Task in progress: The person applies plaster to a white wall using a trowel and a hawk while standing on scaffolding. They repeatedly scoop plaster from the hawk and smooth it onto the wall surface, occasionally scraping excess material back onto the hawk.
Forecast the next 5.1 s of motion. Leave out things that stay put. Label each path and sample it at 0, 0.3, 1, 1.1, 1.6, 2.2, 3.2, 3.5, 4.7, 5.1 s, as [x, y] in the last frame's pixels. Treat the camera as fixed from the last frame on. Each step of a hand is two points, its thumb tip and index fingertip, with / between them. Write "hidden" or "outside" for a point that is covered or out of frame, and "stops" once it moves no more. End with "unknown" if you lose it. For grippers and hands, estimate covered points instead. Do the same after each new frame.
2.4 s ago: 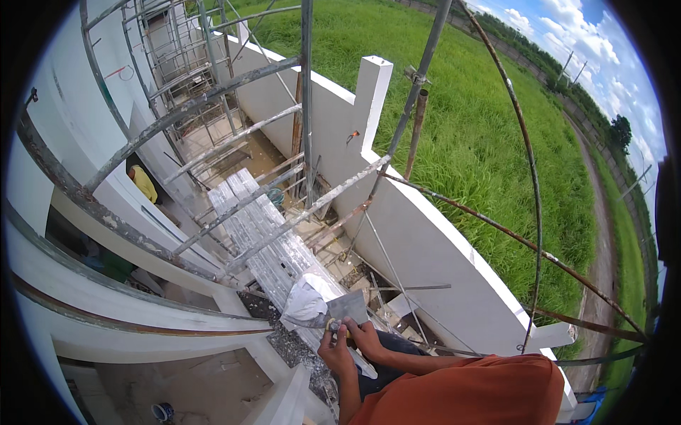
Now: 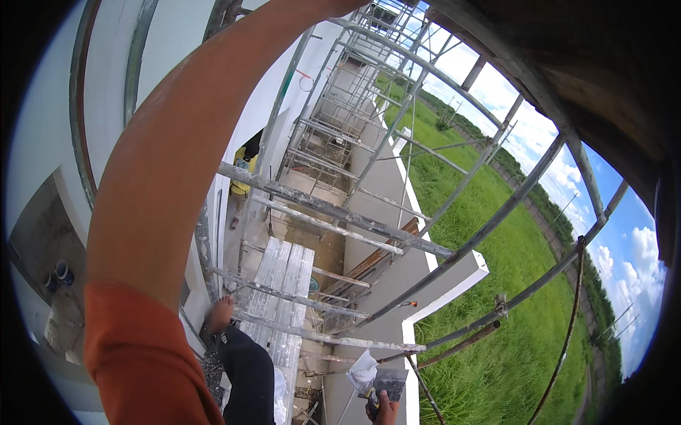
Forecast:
wide putty knife with black and yellow handle: [366, 382] [354, 388] [372, 391] [380, 376] [377, 193] outside [387, 18] [359, 12] outside outside
flat rectangular metal scraper blade: [389, 385] [379, 385] [395, 387] [405, 375] [425, 188] outside hidden hidden hidden hidden
left hand: outside [304, 110]/[297, 86] [308, 34]/[299, 37] outside outside outside outside outside unknown
right hand: [377, 391]/[376, 393] [369, 393]/[362, 399] [387, 396]/[382, 390] [387, 384]/[382, 380] [403, 223]/[367, 233] outside [425, 14]/[433, 24] [411, 16]/[417, 26] [402, 6]/[402, 22] outside

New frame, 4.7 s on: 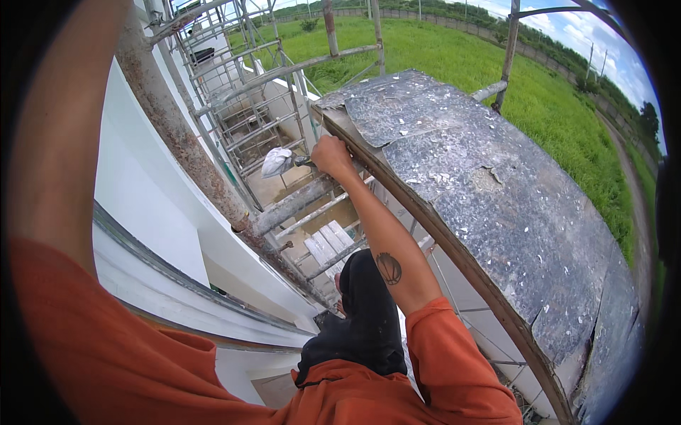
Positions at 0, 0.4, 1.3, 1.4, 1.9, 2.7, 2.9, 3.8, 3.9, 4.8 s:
wide putty knife with black and yellow handle: [285, 163] [270, 136] hidden hidden outside outside outside outside outside [243, 7]
right hand: [318, 146]/[323, 150] [306, 136]/[305, 142] unknown

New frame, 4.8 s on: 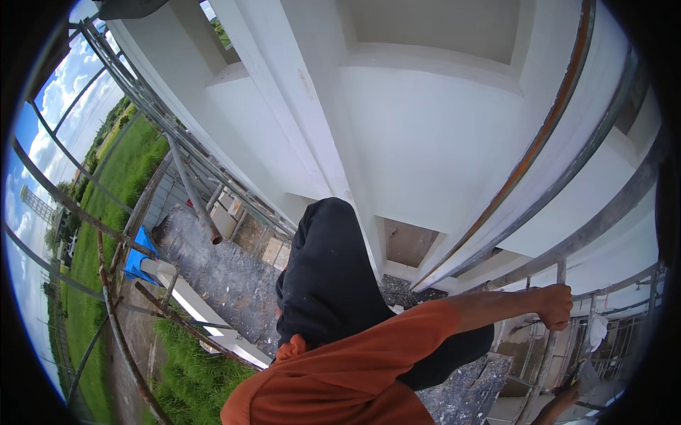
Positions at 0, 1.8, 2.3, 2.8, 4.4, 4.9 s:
wide putty knife with black and yellow handle: [592, 342] hidden outside outside [515, 280] [480, 266]
flat rectangular metal scraper blade: [588, 377] hidden hidden outside [534, 289] [514, 284]

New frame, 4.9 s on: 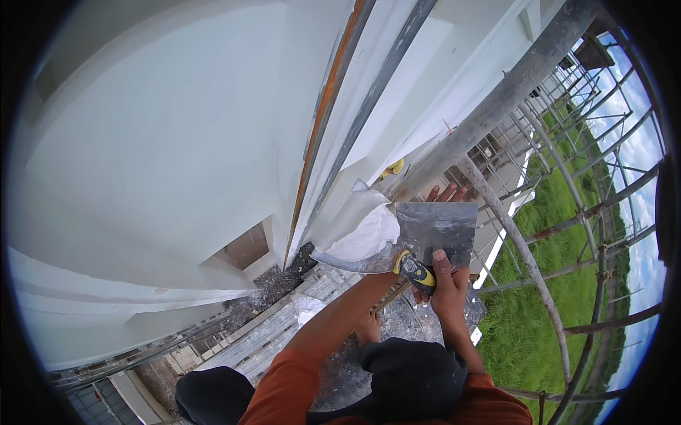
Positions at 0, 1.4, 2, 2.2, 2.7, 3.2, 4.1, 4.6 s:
wide putty knife with black and yellow handle: [378, 250] [278, 240] [255, 246] [255, 238] [293, 234] [305, 222] [325, 194] [325, 204]
flat rectangular metal scraper blade: [437, 233] [314, 225] [215, 205] [215, 221] [238, 211] [234, 213] [310, 207] [294, 212]
left hand: [457, 233]/[463, 207] [327, 241]/[314, 234] [195, 215]/[196, 208] [181, 213]/[188, 213] [222, 219]/[210, 207] [222, 210]/[228, 208] [297, 199]/[304, 195] [282, 199]/[294, 194]
right hand: [435, 251]/[426, 262] [306, 248]/[309, 243] [263, 227]/[281, 226] [264, 222]/[281, 221] [313, 227]/[328, 234] [330, 241]/[329, 238] [343, 217]/[340, 192] [350, 214]/[340, 195]

